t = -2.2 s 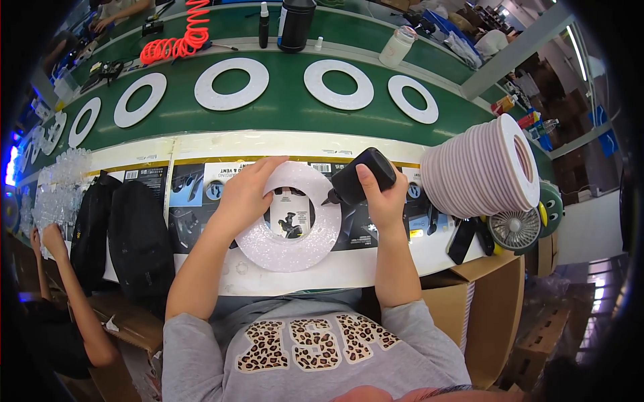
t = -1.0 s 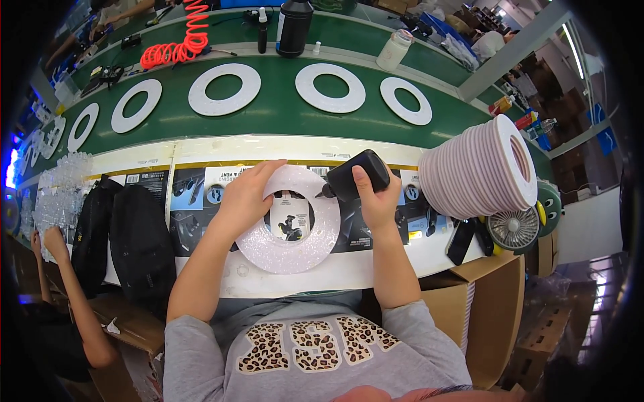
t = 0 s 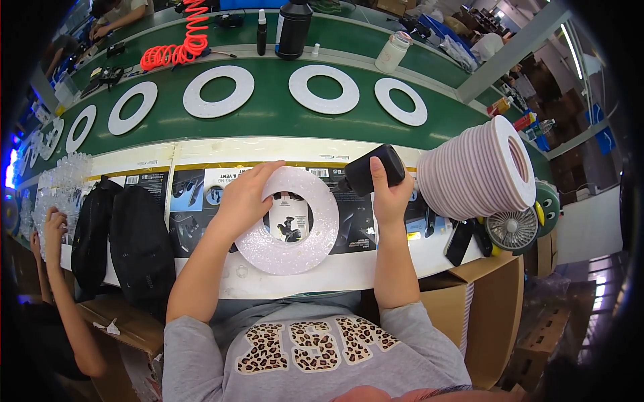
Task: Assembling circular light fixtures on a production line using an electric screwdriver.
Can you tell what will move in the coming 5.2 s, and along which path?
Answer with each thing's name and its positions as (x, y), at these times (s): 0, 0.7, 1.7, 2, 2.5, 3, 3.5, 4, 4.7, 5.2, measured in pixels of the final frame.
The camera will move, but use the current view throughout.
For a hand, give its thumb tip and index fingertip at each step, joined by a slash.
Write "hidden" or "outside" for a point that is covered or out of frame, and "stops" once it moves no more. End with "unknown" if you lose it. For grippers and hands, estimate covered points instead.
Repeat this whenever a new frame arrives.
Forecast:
right hand: (374, 159)/(374, 159) (372, 159)/(372, 159) (369, 162)/(369, 162) (375, 159)/(374, 158) (393, 134)/(389, 136) (365, 89)/(339, 103) (325, 88)/(306, 114) (322, 90)/(306, 117) (338, 94)/(316, 120) (337, 96)/(318, 122)

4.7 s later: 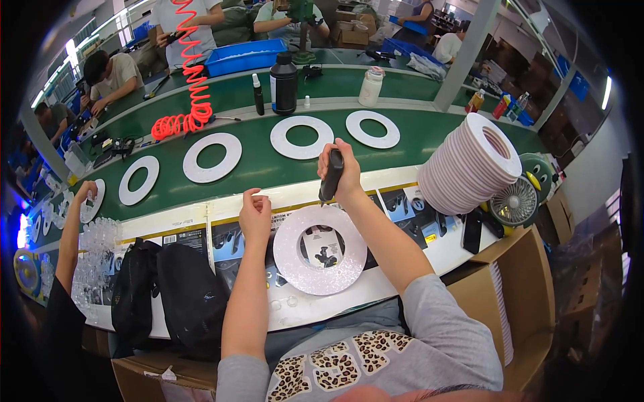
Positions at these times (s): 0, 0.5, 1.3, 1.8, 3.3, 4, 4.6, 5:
white ring panel: (320, 249) (320, 249) (320, 249) (320, 249) (314, 248) (358, 127) (416, 127) (416, 127)
left hand: (266, 197)/(259, 191) (265, 197)/(259, 191) (265, 198)/(259, 191) (264, 197)/(258, 191) (318, 301)/(323, 271) (376, 158)/(385, 135) (401, 129)/(410, 111) (267, 204)/(267, 192)
right hand: (340, 137)/(328, 162) (340, 139)/(330, 163) (341, 150)/(334, 180) (339, 148)/(330, 177) (376, 155)/(357, 162) (389, 171)/(368, 164) (396, 170)/(380, 167) (382, 173)/(384, 171)

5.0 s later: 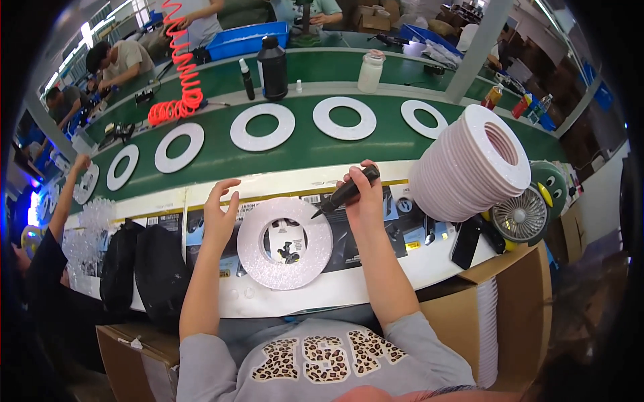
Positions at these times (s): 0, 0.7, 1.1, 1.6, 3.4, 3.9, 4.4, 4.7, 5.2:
left hand: (236, 193)/(238, 181) (246, 194)/(243, 183) stops
right hand: (358, 168)/(363, 166) (282, 191)/(254, 210) (261, 198)/(248, 233) unknown

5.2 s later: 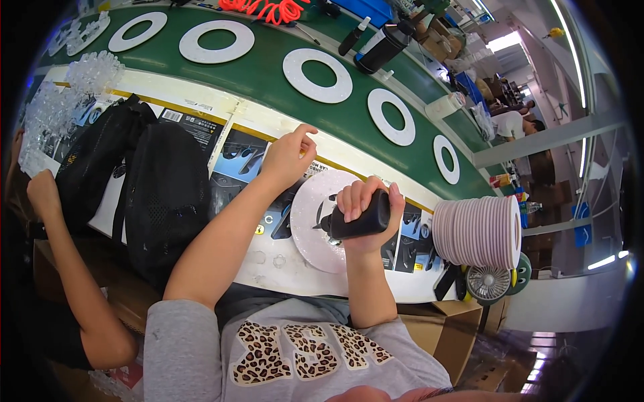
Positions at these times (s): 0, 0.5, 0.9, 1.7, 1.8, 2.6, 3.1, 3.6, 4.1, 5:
left hand: (312, 146)/(313, 134) (333, 133)/(339, 124) (392, 122)/(396, 148) (371, 119)/(373, 145) (370, 121)/(373, 146) (357, 100)/(366, 129) (357, 99)/(363, 125) (366, 101)/(370, 125) (367, 102)/(369, 123) (379, 118)/(380, 142)
right hand: (398, 184)/(369, 207) (400, 173)/(370, 196) (397, 138)/(364, 136) (376, 138)/(357, 125) (375, 138)/(355, 125) (366, 120)/(346, 113) (370, 117)/(349, 110) (379, 118)/(357, 109) (382, 117)/(358, 116) (386, 133)/(363, 131)

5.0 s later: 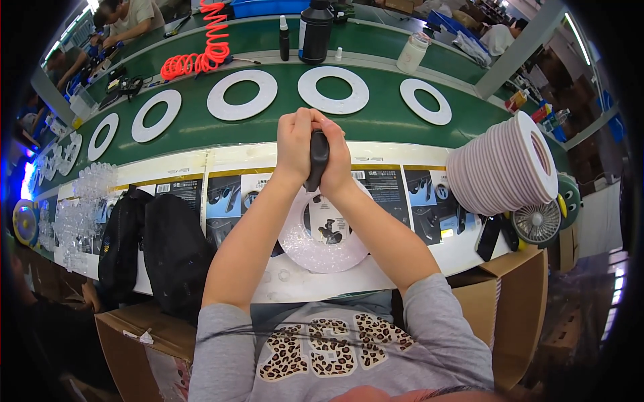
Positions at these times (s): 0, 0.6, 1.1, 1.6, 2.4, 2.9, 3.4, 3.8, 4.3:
left hand: (309, 110)/(327, 130) (331, 98)/(354, 122) (340, 106)/(355, 128) (342, 106)/(358, 126) (352, 94)/(364, 115) (355, 92)/(372, 114) (378, 96)/(396, 122) (379, 104)/(393, 129) (377, 106)/(388, 130)
right hand: (327, 119)/(304, 129) (347, 110)/(327, 110) (357, 118)/(337, 117) (358, 116)/(335, 119) (365, 106)/(342, 114) (370, 105)/(349, 111) (389, 116)/(366, 122) (392, 120)/(373, 110) (393, 123)/(369, 121)

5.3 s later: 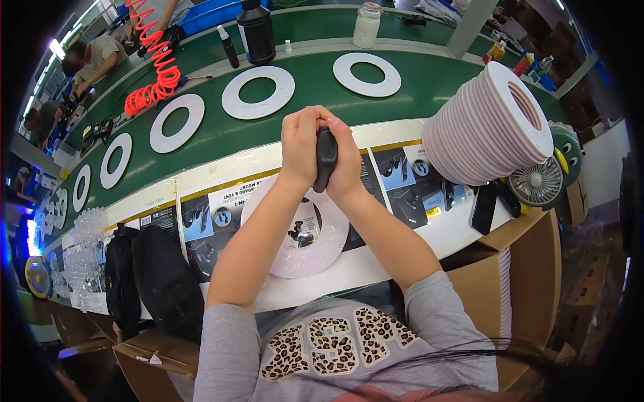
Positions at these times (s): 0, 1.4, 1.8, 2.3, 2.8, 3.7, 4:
white ring panel: (296, 225) (290, 221) (323, 78) (436, 84) stops
left hand: (315, 108)/(335, 126) (296, 281)/(307, 249) (353, 112)/(357, 80) (428, 90)/(433, 63) (240, 175)/(242, 164) (250, 187)/(252, 177) (251, 186)/(253, 177)
right hand: (335, 119)/(313, 116) (389, 113)/(375, 114) (380, 127)/(365, 122) (380, 126)/(371, 125) (375, 125)/(370, 121) (366, 145)/(354, 143) (355, 158)/(348, 162)

